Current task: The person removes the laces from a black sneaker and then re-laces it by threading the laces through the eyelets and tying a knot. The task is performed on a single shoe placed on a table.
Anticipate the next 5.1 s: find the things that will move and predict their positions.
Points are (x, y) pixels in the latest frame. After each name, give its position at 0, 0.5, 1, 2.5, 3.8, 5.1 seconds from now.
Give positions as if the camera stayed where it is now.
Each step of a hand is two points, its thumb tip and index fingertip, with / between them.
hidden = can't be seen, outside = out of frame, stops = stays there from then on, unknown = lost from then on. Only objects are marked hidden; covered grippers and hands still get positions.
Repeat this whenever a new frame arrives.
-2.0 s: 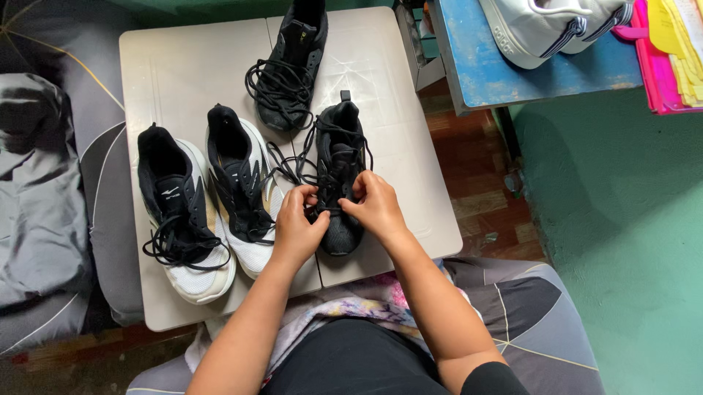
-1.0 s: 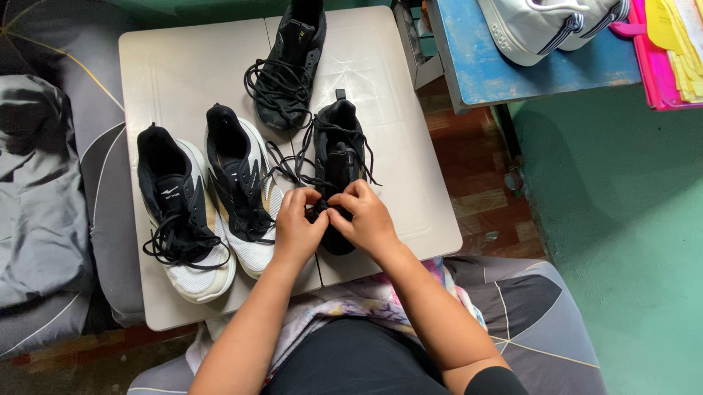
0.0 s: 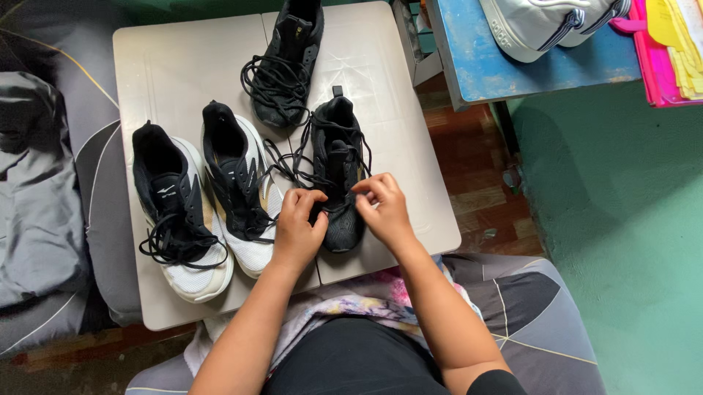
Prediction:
left hand: (322, 213)/(321, 198) (347, 215)/(338, 201) (347, 211)/(345, 205) (323, 193)/(312, 184) (326, 199)/(316, 189) (341, 216)/(315, 189)
right hand: (360, 197)/(355, 189) (358, 207)/(358, 197) (355, 207)/(355, 193) (356, 198)/(359, 184) (357, 203)/(362, 194) (368, 204)/(367, 197)

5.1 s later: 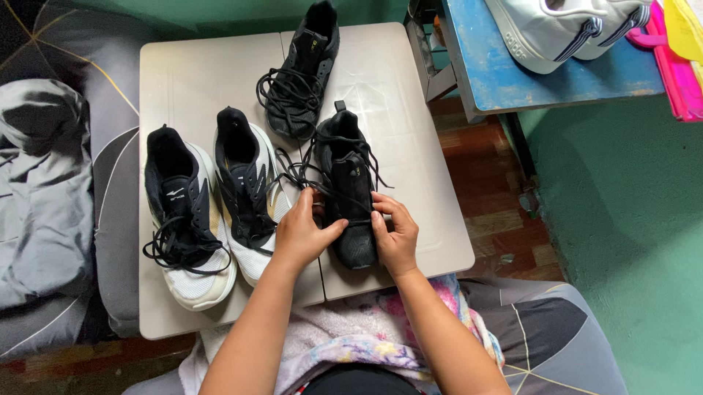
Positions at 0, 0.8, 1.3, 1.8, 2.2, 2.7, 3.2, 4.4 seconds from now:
black sneaker: (348, 188) (349, 187) (349, 188) (348, 189) (348, 190) (349, 190) (348, 192) (342, 208)
black shoelace: (339, 203) (340, 205) (339, 205) (338, 205) (338, 209) (339, 210) (339, 213) (330, 226)
left hand: (345, 224)/(319, 195) (339, 219)/(320, 188) (339, 219)/(319, 187) (340, 219)/(320, 187) (332, 212)/(318, 185) (330, 213)/(327, 197) (333, 215)/(327, 198) (303, 205)/(304, 200)
right hand: (374, 212)/(374, 204) (372, 217)/(375, 208) (363, 221)/(370, 204) (367, 204)/(370, 201) (369, 210)/(376, 205) (357, 219)/(372, 207) (370, 214)/(373, 211) (370, 228)/(373, 225)

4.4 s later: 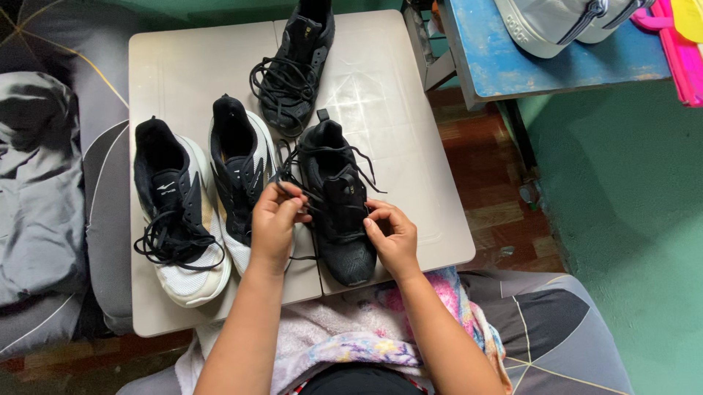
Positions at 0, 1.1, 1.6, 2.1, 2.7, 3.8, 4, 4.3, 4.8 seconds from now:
black shoelace: (325, 219) (326, 227) (331, 236) (361, 273) (351, 240) (330, 243) (332, 247) (331, 249) (318, 246)
left hand: (297, 199)/(297, 194) (269, 219)/(280, 208) (353, 274)/(358, 263) (353, 294)/(357, 284) (294, 260)/(299, 255) (362, 282)/(352, 256) (361, 283)/(357, 258) (341, 272)/(338, 260) (271, 260)/(266, 250)
right hand: (366, 222)/(369, 218) (361, 224)/(365, 220) (363, 223)/(367, 220) (403, 208)/(409, 182) (461, 213)/(449, 198) (358, 244)/(352, 227) (349, 253)/(340, 232) (338, 275)/(327, 244) (345, 232)/(345, 210)

